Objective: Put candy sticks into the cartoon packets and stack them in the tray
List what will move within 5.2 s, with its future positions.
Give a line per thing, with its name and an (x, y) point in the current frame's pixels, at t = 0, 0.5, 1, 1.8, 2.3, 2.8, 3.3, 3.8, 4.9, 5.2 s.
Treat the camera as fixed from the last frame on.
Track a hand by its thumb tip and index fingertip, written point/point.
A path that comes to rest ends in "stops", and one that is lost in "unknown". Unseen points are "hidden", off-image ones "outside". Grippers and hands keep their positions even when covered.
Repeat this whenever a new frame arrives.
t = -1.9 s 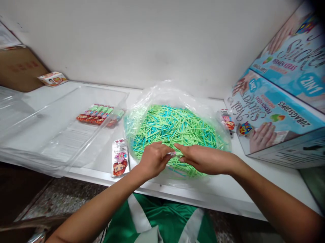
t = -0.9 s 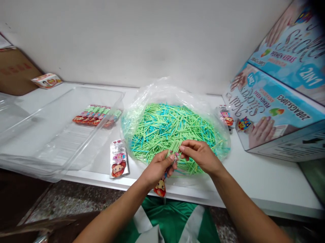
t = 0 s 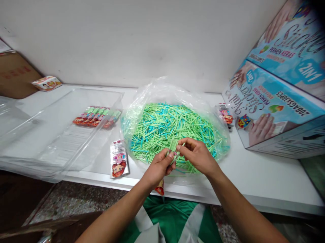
cartoon candy packet: (165, 173) (167, 174) (166, 174) (167, 176) (167, 175) (168, 171) (163, 153) (130, 129) (80, 116) (80, 116)
bunch of green candy sticks: (174, 146) (175, 149) (174, 149) (176, 151) (177, 155) (177, 152) (164, 143) (132, 122) (84, 110) hidden
left hand: (175, 152)/(174, 159) (175, 153)/(175, 158) (175, 153)/(176, 158) (176, 155)/(175, 162) (176, 156)/(178, 160) (176, 157)/(176, 162) (167, 152)/(165, 139) (131, 133)/(133, 131) (83, 114)/(81, 112) (70, 94)/(69, 94)
right hand: (178, 147)/(177, 147) (180, 148)/(177, 143) (179, 149)/(177, 147) (178, 148)/(176, 146) (179, 151)/(177, 149) (189, 133)/(183, 132) (173, 145)/(170, 147) (166, 129)/(165, 128) (173, 137)/(175, 135) (169, 137)/(169, 136)

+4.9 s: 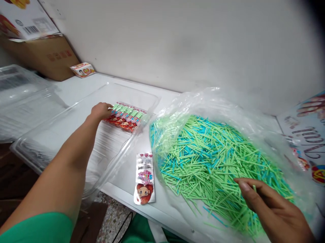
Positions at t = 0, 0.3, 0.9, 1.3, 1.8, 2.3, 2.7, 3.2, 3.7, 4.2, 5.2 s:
cartoon candy packet: (145, 178) (145, 178) (145, 178) (141, 182) (159, 195) (161, 171) (218, 181) (249, 172) (223, 174) (243, 176) (214, 208)
bunch of green candy sticks: hidden hidden hidden hidden hidden (227, 164) (241, 153) (265, 157) (245, 155) (259, 192) (250, 200)
left hand: (114, 112)/(112, 109) (110, 94)/(108, 91) (146, 167)/(135, 165) (138, 170)/(134, 164) (154, 176)/(147, 174) (158, 164)/(155, 164) (207, 156)/(196, 154) (236, 148)/(222, 146) (216, 153)/(205, 152) (231, 166)/(221, 164) (221, 195)/(215, 190)
right hand: (239, 188)/(238, 182) (238, 190)/(230, 181) (259, 226)/(242, 213) (241, 217)/(233, 212) (201, 175)/(195, 173) (223, 168)/(230, 172) (239, 158)/(236, 158) (262, 164)/(255, 161) (241, 160)/(233, 163) (261, 190)/(242, 190) (255, 207)/(255, 208)

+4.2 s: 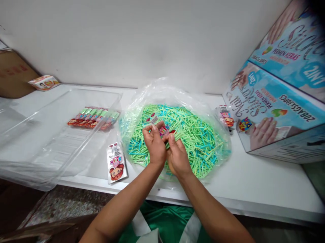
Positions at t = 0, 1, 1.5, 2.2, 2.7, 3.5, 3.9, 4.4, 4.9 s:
cartoon candy packet: (161, 128) (149, 156) (147, 158) (155, 158) (158, 157) (158, 166) (160, 155) (162, 158) (163, 158)
bunch of green candy sticks: (175, 137) (188, 152) (176, 142) (183, 138) (181, 142) (172, 148) (175, 150) (173, 153) (175, 156)
left hand: (155, 125)/(154, 127) (153, 146)/(154, 146) (150, 147)/(152, 144) (162, 147)/(163, 147) (166, 148)/(168, 150) (170, 155)/(171, 157) (167, 156)/(169, 157) (168, 158)/(171, 161) (168, 158)/(167, 158)
right hand: (174, 135)/(168, 140) (190, 154)/(192, 156) (181, 146)/(182, 146) (188, 141)/(182, 139) (183, 146)/(179, 146) (175, 154)/(176, 157) (175, 156)/(182, 160) (176, 160)/(184, 162) (177, 163)/(185, 165)

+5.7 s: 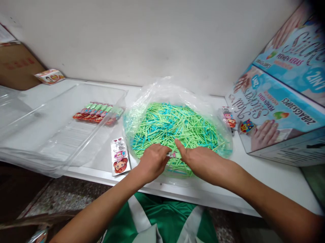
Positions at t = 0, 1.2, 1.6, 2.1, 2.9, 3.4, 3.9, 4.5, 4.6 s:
cartoon candy packet: (170, 155) (162, 175) (165, 175) (165, 176) (166, 178) (166, 178) (170, 163) (167, 158) (164, 154)
bunch of green candy sticks: (177, 154) (173, 148) (176, 149) (178, 150) (179, 152) (180, 153) (174, 145) (166, 151) (163, 150)
left hand: (168, 156)/(171, 153) (177, 153)/(177, 160) (180, 155)/(180, 165) (182, 156)/(183, 169) (183, 159)/(185, 168) (183, 160)/(184, 174) (175, 152)/(176, 156) (168, 160)/(168, 148) (162, 155)/(163, 152)
right hand: (194, 159)/(175, 144) (179, 149)/(179, 151) (181, 149)/(179, 147) (182, 148)/(178, 147) (182, 151)/(182, 153) (183, 150)/(181, 150) (180, 151)/(181, 158) (177, 145)/(176, 149) (175, 143)/(173, 145)

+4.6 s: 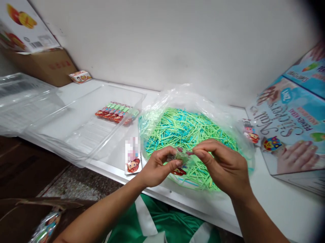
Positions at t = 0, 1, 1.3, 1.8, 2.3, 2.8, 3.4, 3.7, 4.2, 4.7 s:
cartoon candy packet: (181, 161) (136, 117) (131, 111) (131, 118) stops
cartoon candy packet: (133, 155) (133, 155) (133, 155) (133, 155) (133, 155) (133, 155) (131, 156) (162, 182) (170, 177) (173, 177)
bunch of green candy sticks: (184, 157) (139, 114) (134, 110) hidden hidden hidden hidden hidden hidden hidden
right hand: (199, 153)/(196, 154) (213, 140)/(213, 142) (207, 140)/(207, 141) (194, 151)/(194, 154) (186, 171)/(185, 176) (189, 175)/(188, 180) (186, 174)/(185, 178) (168, 181)/(168, 178) (197, 174)/(195, 178) (203, 137)/(196, 135)

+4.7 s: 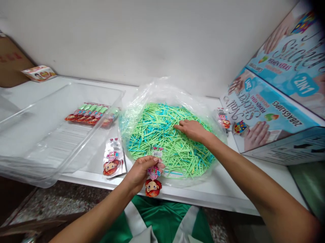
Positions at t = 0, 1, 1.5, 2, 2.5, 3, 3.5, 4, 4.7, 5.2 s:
cartoon candy packet: (155, 173) (172, 106) (165, 121) (162, 144) (163, 153) (164, 148) (167, 151) (172, 158) (167, 175) (168, 178)
bunch of green and blue candy sticks: (175, 126) (175, 123) (180, 127) (177, 134) (179, 136) (178, 145) (175, 152) (180, 154) (175, 151) (177, 150)
left hand: (160, 158)/(161, 161) (171, 106)/(172, 109) (167, 117)/(167, 119) (169, 136)/(170, 138) (172, 145)/(173, 144) (173, 151)/(172, 150) (165, 153)/(171, 151) (177, 161)/(177, 165) (177, 159)/(176, 164) (179, 159)/(178, 164)
right hand: (183, 129)/(176, 128) (175, 128)/(174, 131) (176, 128)/(169, 130) (174, 140)/(177, 146) (178, 141)/(182, 145) (180, 152)/(185, 155) (179, 158)/(183, 160) (178, 159)/(170, 150) (181, 153)/(179, 158) (182, 153)/(179, 152)

